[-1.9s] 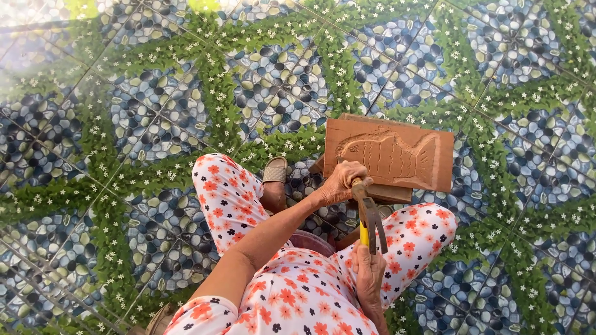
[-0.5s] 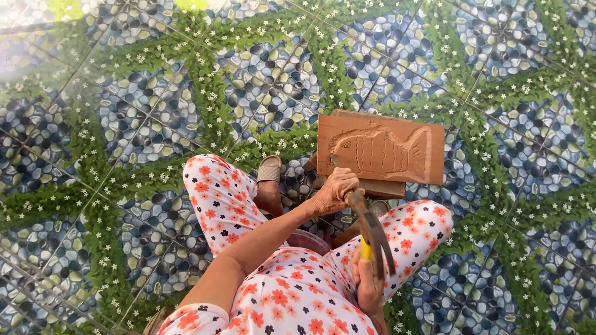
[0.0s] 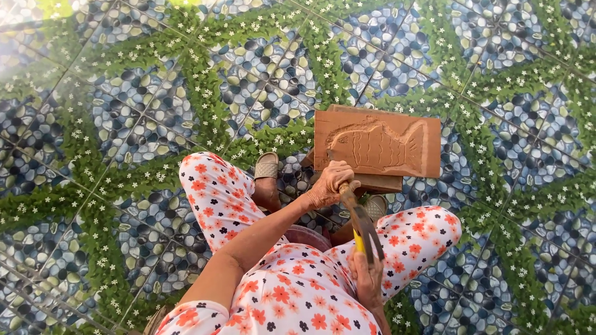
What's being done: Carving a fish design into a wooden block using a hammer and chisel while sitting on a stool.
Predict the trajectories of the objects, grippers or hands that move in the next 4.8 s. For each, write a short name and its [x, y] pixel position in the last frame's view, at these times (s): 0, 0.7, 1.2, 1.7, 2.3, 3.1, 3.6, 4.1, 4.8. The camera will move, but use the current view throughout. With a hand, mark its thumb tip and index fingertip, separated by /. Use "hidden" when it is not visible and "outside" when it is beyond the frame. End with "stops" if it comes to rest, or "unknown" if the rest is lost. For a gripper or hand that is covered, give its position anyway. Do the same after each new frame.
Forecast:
right hand: [358, 252]/[354, 273] [353, 246]/[349, 260] [362, 253]/[353, 273] [359, 249]/[350, 269] [358, 254]/[353, 275] [360, 250]/[352, 270] [358, 251]/[350, 266] [357, 250]/[353, 270] [358, 253]/[353, 273]

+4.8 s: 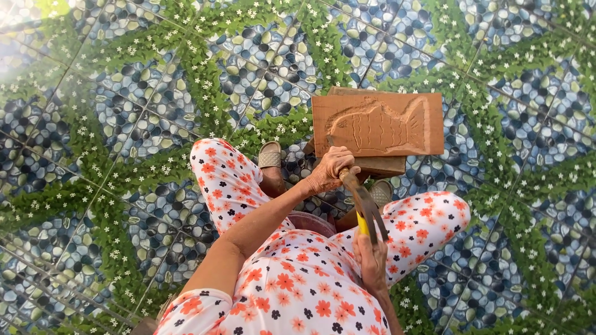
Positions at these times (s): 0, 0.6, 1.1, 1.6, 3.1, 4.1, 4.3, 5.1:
claw hammer with yellow and black handle: [363, 222] [378, 220] [363, 217] [368, 218] [441, 167] [437, 181] [437, 179] [430, 159]
chisel with brown wooden handle: [342, 169] [342, 170] [341, 169] [340, 168] [275, 110] hidden hidden hidden
left hand: [359, 166]/[345, 171] [360, 166]/[345, 171] [360, 166]/[345, 170] [358, 164]/[344, 167] [291, 96]/[287, 90] [330, 140]/[323, 137] [323, 146]/[320, 137] [300, 164]/[295, 155]
right hand: [362, 235]/[358, 255] [376, 233]/[365, 248] [363, 229]/[357, 251] [369, 229]/[365, 255] [423, 165]/[418, 184] [427, 174]/[424, 177] [426, 175]/[423, 178] [412, 165]/[414, 171]

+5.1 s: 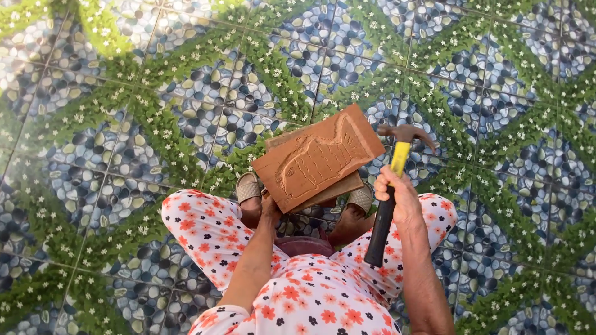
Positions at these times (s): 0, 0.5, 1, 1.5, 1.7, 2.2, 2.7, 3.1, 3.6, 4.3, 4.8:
claw hammer with yellow and black handle: [399, 160] [351, 190] [351, 197] [350, 196] [351, 195] [350, 195] [350, 195] [351, 194] [349, 195] [358, 195] [374, 202]
chisel with pale-tipped wooden handle: hidden [219, 178] [263, 179] [282, 171] [284, 169] [291, 162] [297, 162] [301, 166] [305, 170] [306, 173] [302, 168]
left hand: [281, 189]/[274, 181] [226, 162]/[225, 166] [281, 166]/[280, 171] [299, 168]/[296, 167] [295, 169]/[297, 165] [304, 168]/[298, 154] [313, 169]/[306, 156] [317, 173]/[311, 160] [319, 179]/[312, 169] [319, 179]/[310, 173] [314, 176]/[307, 170]
right hand: [385, 169]/[388, 174] [345, 203]/[341, 204] [348, 208]/[343, 208] [347, 208]/[344, 208] [347, 209]/[344, 209] [346, 209]/[344, 209] [347, 208]/[343, 208] [347, 207]/[343, 209] [345, 209]/[343, 210] [353, 209]/[354, 208] [365, 218]/[363, 218]

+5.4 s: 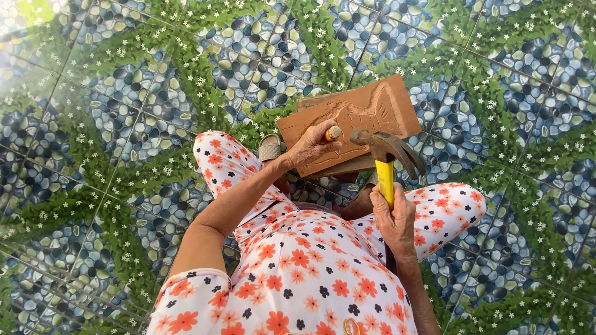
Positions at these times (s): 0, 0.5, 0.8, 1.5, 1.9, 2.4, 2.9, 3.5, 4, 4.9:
claw hammer with yellow and black handle: [386, 180] [388, 178] [377, 172] [399, 183] [396, 182] [378, 183] [376, 185] [377, 187] [345, 205] [334, 207]
chisel with pale-tipped wooden handle: [331, 135] [333, 137] [336, 139] [339, 128] [303, 117] [287, 139] [285, 146] [294, 153] [309, 166] [303, 166]
left hand: [343, 144]/[336, 136] [344, 146]/[336, 138] [346, 149]/[341, 139] [347, 138]/[347, 134] [319, 121]/[317, 117] [303, 142]/[293, 130] [304, 146]/[290, 138] [314, 152]/[296, 149] [328, 160]/[319, 170] [321, 163]/[314, 164]
right hand: [375, 194]/[379, 189] [376, 194]/[379, 189] [374, 187]/[371, 185] [389, 197]/[384, 201] [386, 198]/[381, 198] [370, 200]/[369, 198] [370, 200]/[368, 200] [370, 201]/[369, 199] [345, 220]/[346, 214] [334, 215]/[340, 205]

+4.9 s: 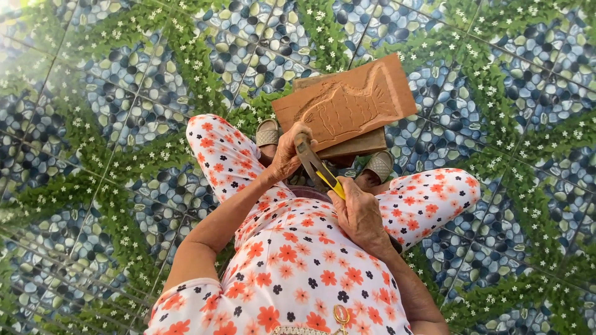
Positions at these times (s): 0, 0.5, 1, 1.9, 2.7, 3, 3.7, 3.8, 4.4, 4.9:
claw hammer with yellow and black handle: [331, 182] [339, 178] [342, 179] [416, 121] [428, 115] [441, 137] [402, 153] stops
chisel with pale-tipped wooden handle: [300, 141] [303, 139] [300, 140] [259, 104] [281, 96] [291, 87] [300, 105] [300, 107] [308, 114] [311, 116]
wooden block with fish carving: [344, 105] [344, 105] [344, 105] [344, 105] [352, 110] [359, 116] stops
left hand: [317, 139]/[311, 140] [317, 141]/[304, 144] [315, 136]/[306, 149] [278, 102]/[268, 92] [289, 103]/[287, 95] [300, 91]/[296, 85] [323, 101]/[314, 111] [324, 102]/[316, 112] [330, 114]/[317, 123] [334, 118]/[318, 125]
right hand: [330, 191]/[336, 181] [336, 192]/[339, 187] [340, 190]/[345, 187] [405, 132]/[402, 139] [415, 123]/[422, 124] [425, 144]/[428, 145] [389, 163]/[389, 175] [387, 163]/[386, 176] stops

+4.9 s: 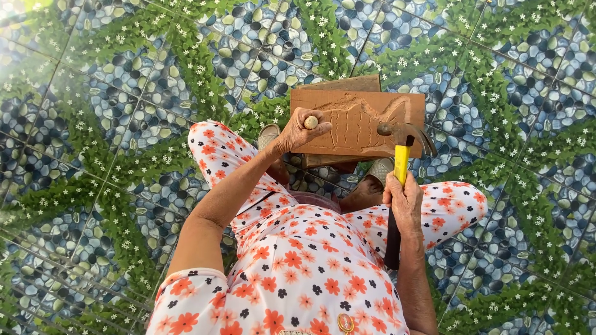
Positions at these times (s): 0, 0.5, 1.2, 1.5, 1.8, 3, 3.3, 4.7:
claw hammer with yellow and black handle: [401, 163] [369, 184] [348, 173] [357, 161] [342, 167] [336, 171] [339, 170] [350, 157]
left hand: [333, 125]/[317, 132] [329, 132]/[316, 136] [327, 129]/[312, 138] [324, 128]/[309, 133] [325, 129]/[303, 134] [319, 124]/[303, 131] [320, 125]/[312, 134] [322, 120]/[304, 129]
right hand: [389, 173]/[387, 187] [357, 179]/[359, 178] [340, 180]/[342, 177] [350, 170]/[355, 174] [340, 179]/[345, 180] [330, 181]/[339, 180] [334, 182]/[343, 180] [346, 172]/[353, 177]

